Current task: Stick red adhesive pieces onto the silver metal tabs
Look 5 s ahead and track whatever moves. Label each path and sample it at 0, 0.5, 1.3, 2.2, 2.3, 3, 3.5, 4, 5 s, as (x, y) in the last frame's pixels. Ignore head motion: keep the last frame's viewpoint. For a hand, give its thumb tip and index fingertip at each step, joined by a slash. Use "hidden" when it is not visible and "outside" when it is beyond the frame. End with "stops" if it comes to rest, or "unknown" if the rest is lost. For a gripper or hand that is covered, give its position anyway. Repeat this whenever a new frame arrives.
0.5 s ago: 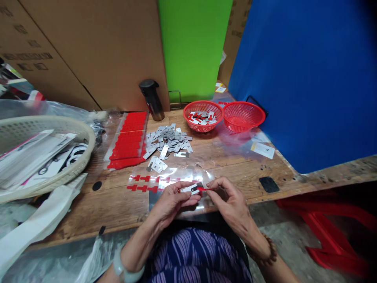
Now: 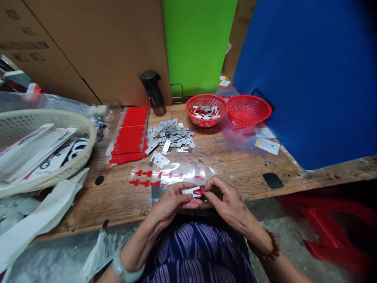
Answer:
right hand: (207, 191)/(208, 194) (209, 192)/(207, 194) (209, 191)/(206, 195) (205, 191)/(204, 193) (207, 189)/(204, 192) (207, 187)/(204, 189) (205, 188)/(203, 190) (204, 187)/(200, 188) (198, 187)/(195, 185)

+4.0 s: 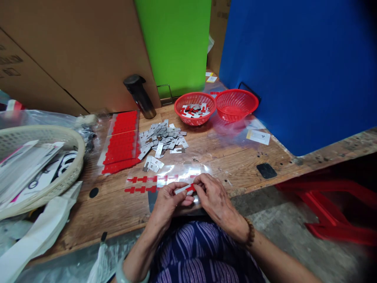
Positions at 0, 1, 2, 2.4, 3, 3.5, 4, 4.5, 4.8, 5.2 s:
clear plastic sheet of red adhesive pieces: (165, 181) (165, 181) (161, 187) (165, 190) (166, 191) (164, 194) (166, 190) (166, 190) (166, 190) (170, 190)
silver metal tab: (184, 189) (182, 190) (199, 111) hidden hidden hidden hidden hidden hidden hidden
silver metal tab: hidden hidden hidden hidden (172, 155) (172, 156) (171, 168) (186, 196) (193, 202) (183, 181)
left hand: (190, 191)/(187, 185) (189, 191)/(186, 186) (181, 200)/(182, 181) (196, 193)/(189, 174) (197, 190)/(190, 172) (183, 191)/(184, 178) (169, 175)/(172, 171) (185, 193)/(188, 198) (192, 201)/(193, 205) (185, 182)/(183, 184)
right hand: (199, 186)/(195, 188) (192, 188)/(190, 186) (202, 116)/(204, 117) (173, 133)/(171, 131) (176, 158)/(167, 151) (176, 152)/(176, 155) (172, 168)/(176, 170) (190, 192)/(188, 181) (197, 200)/(196, 192) (205, 166)/(203, 165)

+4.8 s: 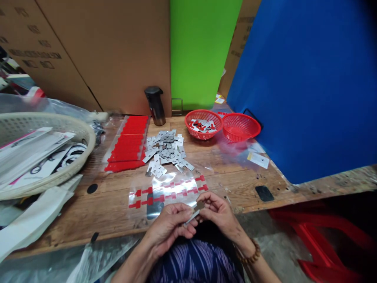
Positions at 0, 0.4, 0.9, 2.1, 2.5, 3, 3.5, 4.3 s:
silver metal tab: (195, 212) (187, 190) (190, 175) (189, 176) (188, 184) (187, 203) stops
red adhesive piece: (200, 178) (200, 178) (199, 178) (199, 182) (202, 191) (194, 203) stops
left hand: (194, 210)/(195, 216) (188, 192)/(186, 193) (192, 175)/(189, 176) (191, 177)/(190, 175) (190, 187)/(189, 181) (190, 210)/(190, 197) (193, 211)/(192, 198) (194, 210)/(193, 197)
right hand: (199, 211)/(198, 204) (208, 179)/(206, 177) (205, 176)/(203, 178) (205, 182)/(205, 186) (206, 190)/(209, 190) (200, 202)/(202, 202) (200, 203)/(202, 205) (199, 202)/(200, 203)

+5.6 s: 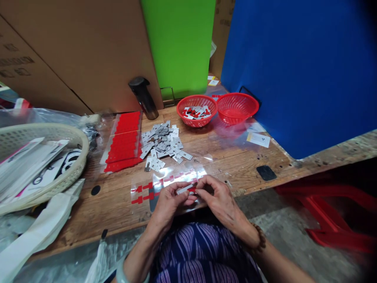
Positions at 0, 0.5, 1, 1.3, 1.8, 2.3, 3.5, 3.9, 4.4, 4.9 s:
silver metal tab: hidden hidden hidden hidden hidden hidden (183, 154) (184, 154) (181, 179) (198, 200)
left hand: (193, 191)/(190, 185) (192, 194)/(189, 185) (192, 194)/(189, 186) (192, 195)/(189, 187) (189, 195)/(187, 187) (191, 196)/(188, 187) (181, 183)/(181, 180) (182, 183)/(181, 180) (183, 179)/(186, 182) (199, 198)/(199, 207)
right hand: (199, 190)/(199, 192) (200, 186)/(197, 187) (199, 187)/(196, 188) (199, 187)/(196, 188) (202, 178)/(199, 172) (191, 190)/(191, 189) (184, 157)/(184, 155) (188, 155)/(189, 159) (182, 183)/(186, 184) (203, 201)/(199, 191)

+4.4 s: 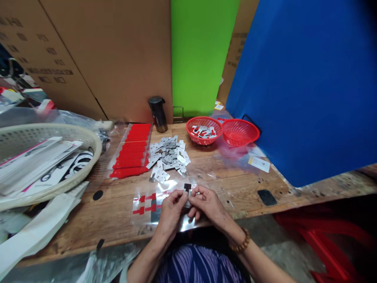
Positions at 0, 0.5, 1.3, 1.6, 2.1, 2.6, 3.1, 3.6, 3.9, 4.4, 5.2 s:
clear plastic sheet of red adhesive pieces: (171, 204) (171, 204) (174, 203) (174, 203) (174, 203) (174, 201) (176, 198) (175, 203) (175, 202) (174, 198) (174, 198)
silver metal tab: (187, 193) (203, 216) (192, 196) (192, 195) (194, 192) (192, 192) (193, 192) (191, 193) (191, 193) (193, 200) (192, 208)
red adhesive piece: hidden hidden (206, 196) (205, 195) (206, 195) (205, 195) (206, 198) (205, 198) (203, 214) (206, 203) (197, 210)
left hand: (190, 194)/(191, 196) (205, 214)/(204, 223) (197, 198)/(194, 202) (197, 195)/(194, 199) (197, 191)/(195, 193) (195, 190)/(193, 189) (195, 192)/(194, 190) (192, 193)/(192, 189) (192, 193)/(191, 190) (192, 204)/(192, 196) (193, 211)/(194, 202)
right hand: (188, 197)/(191, 199) (209, 217)/(205, 207) (213, 195)/(209, 194) (211, 194)/(210, 196) (211, 194)/(210, 195) (212, 193)/(211, 197) (214, 201)/(213, 206) (212, 203)/(209, 206) (210, 214)/(209, 220) (213, 204)/(215, 208) (204, 210)/(205, 212)

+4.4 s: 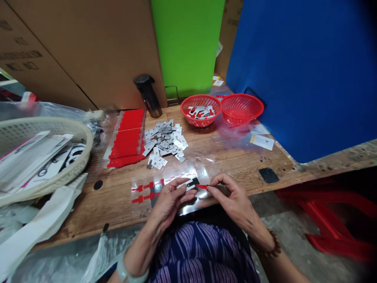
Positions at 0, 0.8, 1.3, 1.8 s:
red adhesive piece: (202, 186) (194, 193) stops
right hand: (210, 187)/(212, 190) (201, 192)/(202, 195) (204, 191)/(203, 195) (204, 192)/(201, 193)

